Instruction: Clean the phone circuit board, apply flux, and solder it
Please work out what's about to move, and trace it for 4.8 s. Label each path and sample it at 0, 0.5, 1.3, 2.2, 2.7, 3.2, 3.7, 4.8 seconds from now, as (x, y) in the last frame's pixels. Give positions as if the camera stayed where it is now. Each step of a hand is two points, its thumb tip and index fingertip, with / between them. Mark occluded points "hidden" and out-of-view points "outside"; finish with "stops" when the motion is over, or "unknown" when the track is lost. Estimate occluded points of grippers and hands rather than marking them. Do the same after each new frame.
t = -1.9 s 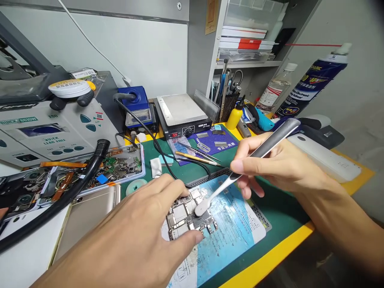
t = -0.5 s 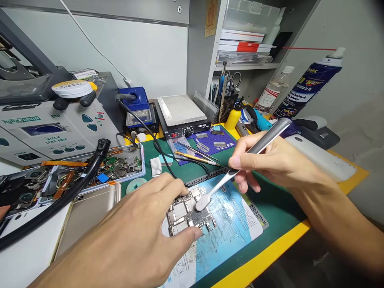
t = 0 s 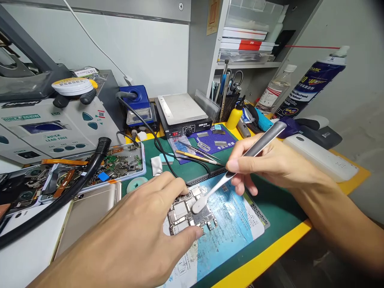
white and gray toothbrush: (239, 165) (229, 171) (287, 130) (244, 172) (220, 189) (219, 190) (215, 190) (219, 184)
phone circuit board: (190, 214) (191, 213) (189, 207) (182, 203) (181, 205) (180, 206) stops
left hand: (195, 218)/(188, 203) (195, 219)/(187, 202) (189, 214)/(190, 194) (184, 210)/(175, 192) (188, 209)/(178, 193) (191, 212)/(182, 192) (187, 211)/(181, 192) (180, 210)/(183, 189)
right hand: (230, 175)/(235, 175) (225, 171)/(229, 174) (280, 152)/(267, 116) (253, 183)/(234, 168) (225, 196)/(217, 195) (222, 197)/(217, 197) (223, 192)/(219, 194) (220, 191)/(224, 194)

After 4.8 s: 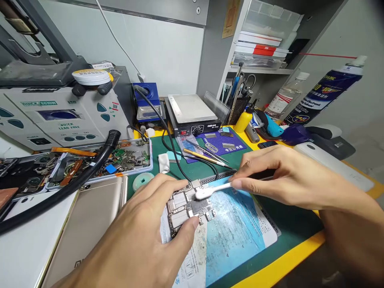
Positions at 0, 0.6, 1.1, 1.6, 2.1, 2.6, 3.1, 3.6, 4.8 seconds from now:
white and gray toothbrush: (229, 185) (231, 187) (227, 192) (228, 191) (236, 187) (227, 190) (235, 186) (247, 205) (239, 178)
right hand: (230, 193)/(234, 196) (233, 195)/(236, 197) (235, 195)/(237, 199) (237, 197)/(235, 199) (238, 195)/(238, 197) (237, 195)/(238, 198) (239, 190)/(240, 194) (254, 215)/(251, 212) (244, 189)/(248, 185)

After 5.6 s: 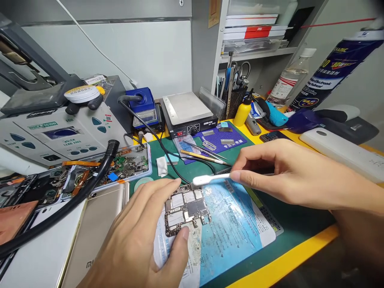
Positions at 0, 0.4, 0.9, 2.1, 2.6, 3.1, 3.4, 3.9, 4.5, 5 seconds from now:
white and gray toothbrush: (228, 176) (222, 193) (225, 198) (222, 191) (221, 195) (220, 187) (226, 185) (226, 184) (226, 183) (224, 186)
right hand: (233, 184)/(240, 187) (227, 197)/(235, 202) (228, 201)/(238, 202) (227, 200)/(234, 200) (224, 201)/(232, 204) (226, 190)/(232, 193) (230, 197)/(238, 195) (228, 194)/(237, 194) (226, 194)/(237, 194) (228, 194)/(236, 200)

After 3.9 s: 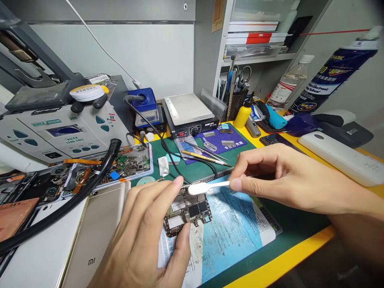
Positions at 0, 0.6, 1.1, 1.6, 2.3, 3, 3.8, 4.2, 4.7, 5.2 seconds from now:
white and gray toothbrush: (227, 183) (228, 183) (225, 186) (222, 189) (226, 195) (253, 154) (244, 162) (238, 176) (228, 181) (233, 209)
phone circuit board: (187, 210) (187, 211) (187, 209) (188, 209) (187, 210) (190, 209) (186, 187) (191, 205) (194, 203) (190, 203)
left hand: (174, 215)/(180, 179) (176, 215)/(184, 182) (177, 214)/(186, 188) (181, 215)/(187, 187) (182, 215)/(188, 187) (177, 219)/(188, 188) (181, 209)/(151, 167) (184, 216)/(172, 178) (187, 216)/(177, 181) (183, 217)/(176, 182)
right hand: (230, 194)/(238, 193) (228, 193)/(238, 193) (229, 194)/(237, 199) (227, 194)/(232, 197) (228, 195)/(238, 201) (222, 171)/(222, 170) (206, 197)/(214, 187) (210, 218)/(217, 208) (227, 185)/(228, 201) (234, 211)/(244, 209)

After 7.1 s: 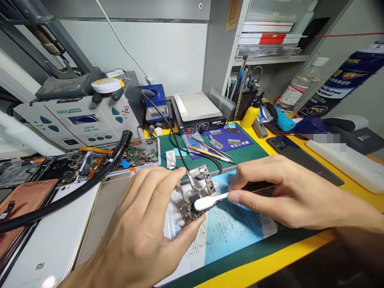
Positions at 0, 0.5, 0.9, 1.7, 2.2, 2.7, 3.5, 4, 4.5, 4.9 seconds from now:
white and gray toothbrush: (227, 195) (228, 199) (226, 190) (227, 187) (232, 190) (231, 192) (234, 191) (235, 190) (234, 190) (237, 195)
phone circuit board: (195, 194) (197, 194) (197, 194) (199, 201) stops
left hand: (191, 207)/(186, 173) (194, 206)/(189, 175) (194, 207)/(191, 177) (193, 214)/(193, 183) (193, 219)/(193, 183) stops
right hand: (235, 204)/(243, 209) (231, 203)/(236, 201) (229, 202)/(238, 199) (228, 196)/(236, 197) (238, 197)/(227, 195) (236, 198)/(231, 199) (241, 196)/(237, 199) (242, 196)/(237, 201) (241, 195)/(240, 202) (241, 199)/(237, 202)

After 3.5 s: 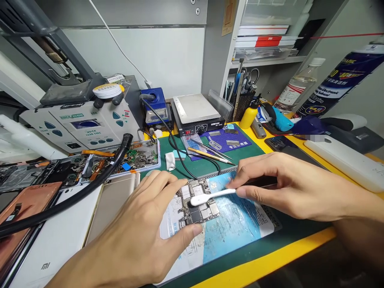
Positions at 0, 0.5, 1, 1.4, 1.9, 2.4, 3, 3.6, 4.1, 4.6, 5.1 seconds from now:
white and gray toothbrush: (232, 191) (232, 191) (232, 190) (234, 195) (232, 191) (229, 188) (228, 187) (228, 188) (236, 175) (236, 189) (236, 187)
left hand: (194, 220)/(191, 189) (195, 220)/(192, 189) (194, 221)/(191, 188) (194, 220)/(192, 187) (194, 222)/(191, 189) (192, 217)/(191, 187) (191, 217)/(191, 186) (192, 218)/(191, 186) (191, 219)/(194, 186) (190, 217)/(196, 182) (189, 218)/(194, 185)
right hand: (238, 196)/(234, 199) (239, 196)/(234, 201) (238, 195)/(237, 202) (238, 199)/(234, 202) (238, 197)/(234, 201) (236, 189)/(230, 197) (236, 186)/(227, 194) (232, 189)/(229, 197) (235, 186)/(231, 181) (242, 195)/(237, 196) (243, 193)/(242, 198)

